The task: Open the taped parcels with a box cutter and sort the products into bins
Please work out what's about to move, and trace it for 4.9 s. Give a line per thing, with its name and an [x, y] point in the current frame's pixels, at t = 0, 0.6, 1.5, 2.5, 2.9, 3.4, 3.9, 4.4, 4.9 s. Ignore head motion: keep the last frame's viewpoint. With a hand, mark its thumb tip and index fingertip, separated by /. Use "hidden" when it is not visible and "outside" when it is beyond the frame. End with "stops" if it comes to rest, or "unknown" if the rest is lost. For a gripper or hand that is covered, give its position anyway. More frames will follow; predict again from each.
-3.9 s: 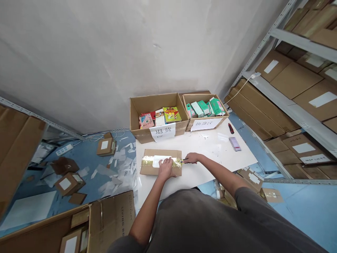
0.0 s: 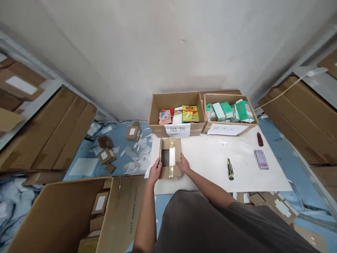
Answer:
larger taped cardboard parcel: [170, 158] [165, 159] [165, 160] [161, 164] [161, 165] [160, 164] [153, 165] stops
yellow and blue book: hidden [157, 165] [157, 165] [157, 165] [152, 170] [144, 165] [194, 166] [202, 159] [207, 158]
translucent plastic bag: hidden [158, 162] [158, 162] [156, 166] [157, 166] [154, 163] [196, 163] [203, 157] [206, 156]
left hand: [159, 164]/[158, 157] [164, 161]/[160, 156] [164, 179]/[161, 167] [157, 185]/[156, 184] [157, 185]/[156, 184] [153, 184]/[154, 185] [145, 184]/[146, 184] [198, 175]/[199, 168] [209, 163]/[210, 158]
right hand: [176, 162]/[178, 152] [171, 162]/[174, 151] [177, 156]/[177, 153] [162, 165]/[161, 154] [163, 167]/[161, 158] [164, 158]/[163, 155] [200, 159]/[199, 156] [213, 166]/[213, 159] [218, 177]/[217, 168]

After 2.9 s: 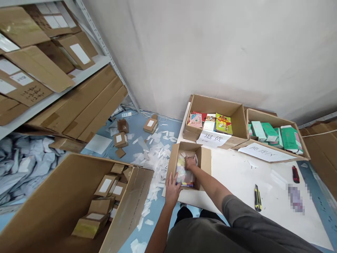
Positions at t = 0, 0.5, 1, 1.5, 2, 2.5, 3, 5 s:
larger taped cardboard parcel: [188, 167] [187, 166] [180, 165] [178, 166] stops
yellow and blue book: [186, 171] [200, 168] [242, 184] [247, 179] [247, 178] [259, 182] [239, 182] [261, 185]
translucent plastic bag: [186, 168] [200, 167] [241, 181] [246, 175] [245, 174] [249, 173] [228, 170] [237, 183]
left hand: [181, 188]/[181, 186] [177, 185]/[178, 186] [170, 183]/[170, 183] [230, 193]/[231, 185] [235, 181]/[237, 177] [228, 174]/[226, 173] [214, 180]/[212, 178] [231, 183]/[224, 177]
right hand: [186, 169]/[185, 159] [198, 162]/[198, 158] [233, 175]/[232, 172] [241, 187]/[241, 178] [245, 201]/[243, 190] [238, 192]/[236, 183] [228, 188]/[230, 181] [241, 185]/[240, 183]

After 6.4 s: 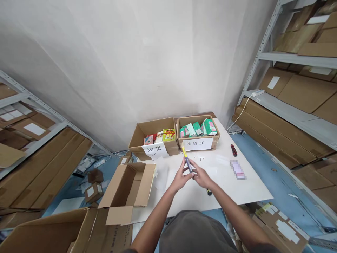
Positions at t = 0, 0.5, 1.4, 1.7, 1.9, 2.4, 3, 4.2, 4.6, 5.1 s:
yellow and blue book: [187, 161] [189, 173] [180, 160] [182, 164] [185, 158] [176, 160] [154, 153] [150, 140] stops
translucent plastic bag: [161, 179] [161, 179] [161, 179] [161, 179] [161, 179] [161, 179] [161, 179] [161, 179] [161, 179] [174, 184]
left hand: [191, 174]/[183, 158] [180, 182]/[177, 164] [174, 168]/[169, 154] [171, 171]/[169, 156] [176, 167]/[171, 156] [169, 168]/[166, 155] [138, 159]/[136, 150] [162, 164]/[161, 158] [171, 189]/[165, 182] [177, 194]/[182, 184]
right hand: [193, 177]/[190, 159] [199, 174]/[198, 162] [190, 169]/[191, 154] [192, 170]/[189, 158] [190, 168]/[188, 155] [185, 165]/[185, 153] [153, 155]/[156, 148] [182, 162]/[183, 158] [194, 185]/[195, 176] [182, 184]/[181, 181]

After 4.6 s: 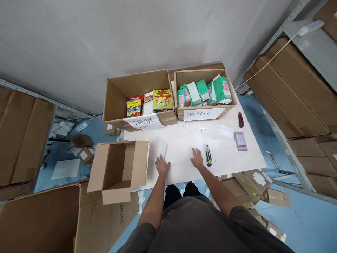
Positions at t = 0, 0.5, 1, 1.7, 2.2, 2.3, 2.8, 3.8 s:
larger taped cardboard parcel: [119, 169] [119, 169] [126, 173] [125, 167] [167, 155] [198, 155] outside hidden
translucent plastic bag: [161, 152] [177, 163] [115, 163] [118, 169] [118, 169] [118, 169] [118, 169] hidden
left hand: [168, 162]/[161, 155] [176, 170]/[181, 160] [115, 193]/[113, 181] [113, 194]/[118, 192] [160, 193]/[162, 188] [187, 190]/[189, 186] [308, 234]/[307, 232] [160, 222]/[155, 208]
right hand: [192, 158]/[193, 148] [181, 160]/[179, 157] [122, 169]/[118, 163] [137, 186]/[135, 187] [186, 188]/[184, 190] [214, 190]/[213, 193] outside [202, 201]/[199, 188]

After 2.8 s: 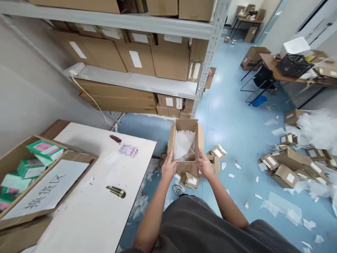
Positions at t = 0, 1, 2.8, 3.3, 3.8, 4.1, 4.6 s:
left hand: [177, 163]/[179, 161] outside outside outside outside outside unknown
right hand: [195, 162]/[193, 163] outside outside outside outside outside unknown

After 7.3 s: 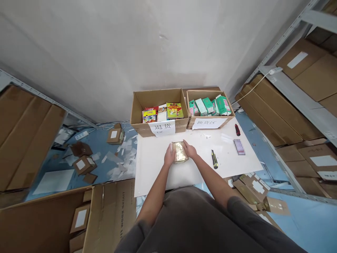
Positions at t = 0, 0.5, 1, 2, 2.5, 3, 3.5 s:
small taped cardboard parcel: [179, 152] [184, 157] [182, 158] [182, 156] [180, 156] stops
left hand: [175, 150]/[171, 144] [178, 157]/[171, 149] [184, 169]/[177, 156] [184, 166]/[177, 153] [179, 160]/[173, 147] [177, 167]/[173, 147] [177, 168]/[173, 147]
right hand: [184, 146]/[185, 141] [188, 152]/[186, 144] [189, 165]/[186, 154] [190, 163]/[186, 151] [186, 154]/[184, 147] [213, 158]/[213, 153] [209, 160]/[210, 157]

